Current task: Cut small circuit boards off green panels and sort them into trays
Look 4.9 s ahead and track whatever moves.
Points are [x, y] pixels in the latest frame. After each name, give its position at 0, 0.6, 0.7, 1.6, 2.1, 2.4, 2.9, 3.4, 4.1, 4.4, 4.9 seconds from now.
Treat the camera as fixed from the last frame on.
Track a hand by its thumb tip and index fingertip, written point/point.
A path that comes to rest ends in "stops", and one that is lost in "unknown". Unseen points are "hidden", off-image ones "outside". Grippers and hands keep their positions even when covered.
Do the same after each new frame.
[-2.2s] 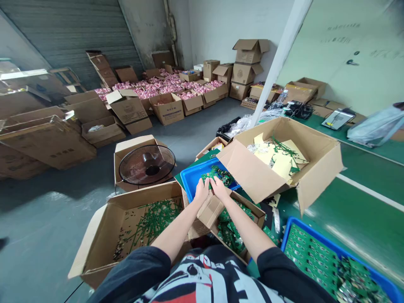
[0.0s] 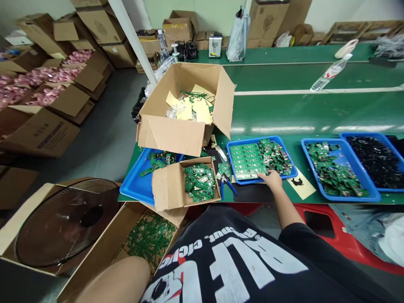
green circuit board panel: [247, 161] [251, 164] [247, 170] [146, 225] [96, 277] outside outside outside outside outside outside
blue-handled cutters: [226, 183] [226, 183] [226, 183] [226, 182] [233, 200] [168, 236] [146, 270] [142, 279] [117, 294] [118, 285] [114, 295]
right hand: [258, 173]/[266, 172] [272, 178]/[276, 176] [270, 183]/[271, 180] [223, 194]/[230, 182] [233, 202]/[228, 198] [168, 247]/[165, 240] [144, 286]/[142, 276] [138, 298]/[141, 286] outside outside/[120, 291] outside/[113, 302]

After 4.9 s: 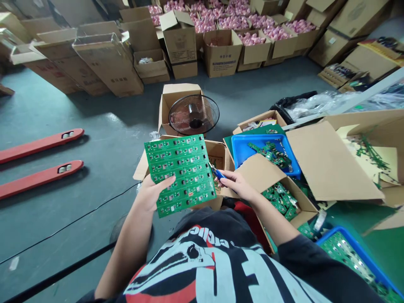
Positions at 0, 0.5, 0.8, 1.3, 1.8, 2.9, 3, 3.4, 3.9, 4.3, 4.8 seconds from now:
green circuit board panel: [181, 174] [184, 177] [184, 180] [185, 181] [184, 183] [174, 172] [172, 171] [170, 168] [140, 159] [161, 160] [162, 150]
blue-handled cutters: [218, 173] [220, 170] [219, 169] [218, 166] [221, 166] [220, 171] [222, 181] [220, 181] [219, 166] [214, 170] [220, 174]
left hand: [178, 178]/[175, 170] [182, 180]/[178, 172] [182, 184]/[178, 176] [182, 184]/[179, 176] [178, 187]/[177, 177] [172, 176]/[167, 167] [169, 175]/[164, 166] [170, 174]/[164, 166] [149, 165]/[140, 162] [164, 165]/[157, 161] [166, 160]/[162, 157]
right hand: [218, 179]/[211, 174] [218, 176]/[214, 171] [219, 177]/[213, 170] [216, 173]/[212, 168] [221, 169]/[219, 176] [221, 178]/[212, 170] [225, 187]/[213, 176] [221, 189]/[212, 181] [217, 174]/[215, 165] [211, 175]/[208, 172] [212, 180]/[215, 173]

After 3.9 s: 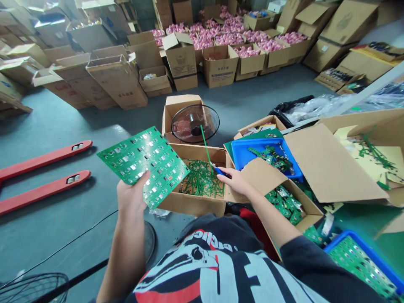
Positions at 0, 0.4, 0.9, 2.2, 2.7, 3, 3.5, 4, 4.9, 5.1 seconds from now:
green circuit board panel: [145, 165] [164, 166] [165, 157] [194, 157] [212, 158] [211, 174] [198, 189] [191, 168] [189, 166] [188, 166]
blue-handled cutters: [219, 171] [214, 175] [220, 178] [230, 184] [239, 175] [235, 178] [224, 179] [213, 190] stops
left hand: [153, 171]/[144, 168] [167, 170]/[160, 167] [169, 166]/[165, 164] [194, 160]/[190, 158] [203, 170]/[202, 165] [183, 162]/[184, 149] [190, 180]/[195, 175] [184, 172]/[186, 168] [184, 173]/[183, 166] [183, 173]/[181, 165]
right hand: [217, 178]/[215, 170] [211, 179]/[209, 176] [213, 185]/[215, 177] [223, 186]/[225, 184] [229, 176]/[229, 173] [226, 183]/[226, 176] [218, 186]/[217, 182] [211, 195]/[208, 190] [211, 191]/[210, 196] [210, 192]/[208, 193]

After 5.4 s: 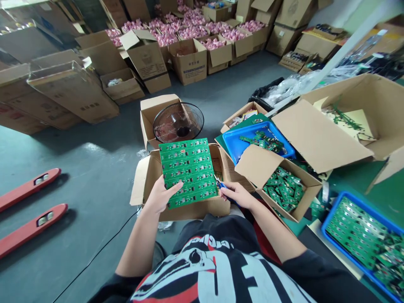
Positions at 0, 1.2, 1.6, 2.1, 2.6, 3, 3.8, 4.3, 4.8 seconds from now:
green circuit board panel: [189, 172] [187, 171] [188, 176] [191, 177] [193, 182] [194, 180] [189, 179] [187, 175] [185, 176]
blue-handled cutters: [222, 185] [222, 178] [222, 180] [223, 172] [230, 172] [228, 165] [227, 176] [222, 173] [224, 179]
left hand: [184, 183]/[179, 172] [185, 183]/[175, 168] [185, 187]/[177, 172] [187, 189]/[180, 173] [187, 197]/[182, 178] [191, 192]/[184, 178] [185, 193]/[176, 175] [186, 187]/[175, 173] [183, 189]/[174, 176]
right hand: [220, 191]/[219, 196] [220, 183]/[217, 186] [220, 183]/[217, 187] [221, 177]/[218, 180] [229, 172]/[226, 179] [224, 168]/[221, 172] [226, 184]/[220, 184] [218, 178]/[216, 178] [223, 185]/[214, 182]

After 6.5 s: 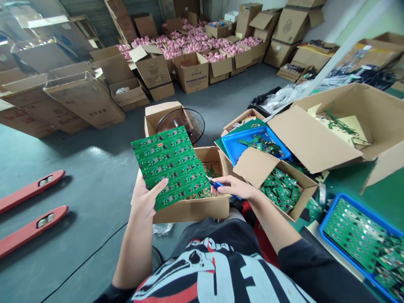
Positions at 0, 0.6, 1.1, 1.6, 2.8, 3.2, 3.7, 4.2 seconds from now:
green circuit board panel: [170, 166] [167, 164] [159, 162] [165, 162] [269, 144] [277, 144] [294, 160] [289, 164]
blue-handled cutters: [217, 184] [212, 181] [211, 178] [216, 176] [305, 213] [302, 214] [311, 211] [324, 206]
left hand: [169, 179]/[160, 166] [169, 175]/[158, 165] [165, 176]/[154, 169] [161, 173]/[153, 163] [241, 135]/[244, 141] [264, 142]/[260, 142] [286, 162]/[276, 156] [285, 163]/[277, 155]
right hand: [216, 191]/[211, 192] [209, 186]/[213, 192] [208, 182]/[210, 187] [210, 182]/[211, 172] [298, 214]/[312, 217] [307, 208]/[313, 208] [311, 166]/[301, 163] [306, 162]/[297, 160]

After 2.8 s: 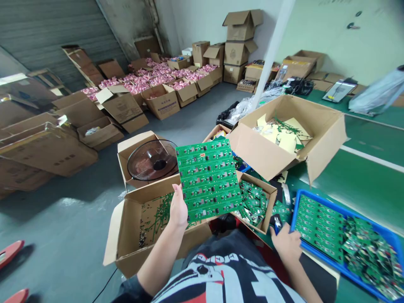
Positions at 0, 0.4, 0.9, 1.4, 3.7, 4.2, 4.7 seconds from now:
green circuit board panel: [209, 180] [224, 173] [242, 182] [241, 186] [237, 189] [234, 183] [229, 179]
left hand: [175, 184]/[191, 180] [210, 175]/[210, 173] [232, 190]/[228, 182] [234, 189]/[230, 179] [231, 191]/[222, 175] [225, 184]/[220, 178] [214, 174]/[211, 175]
right hand: [273, 226]/[286, 226] [277, 220]/[283, 217] [256, 186]/[253, 181] [253, 181]/[250, 178] [243, 188]/[244, 186] [246, 181]/[247, 179] [245, 171]/[243, 171]

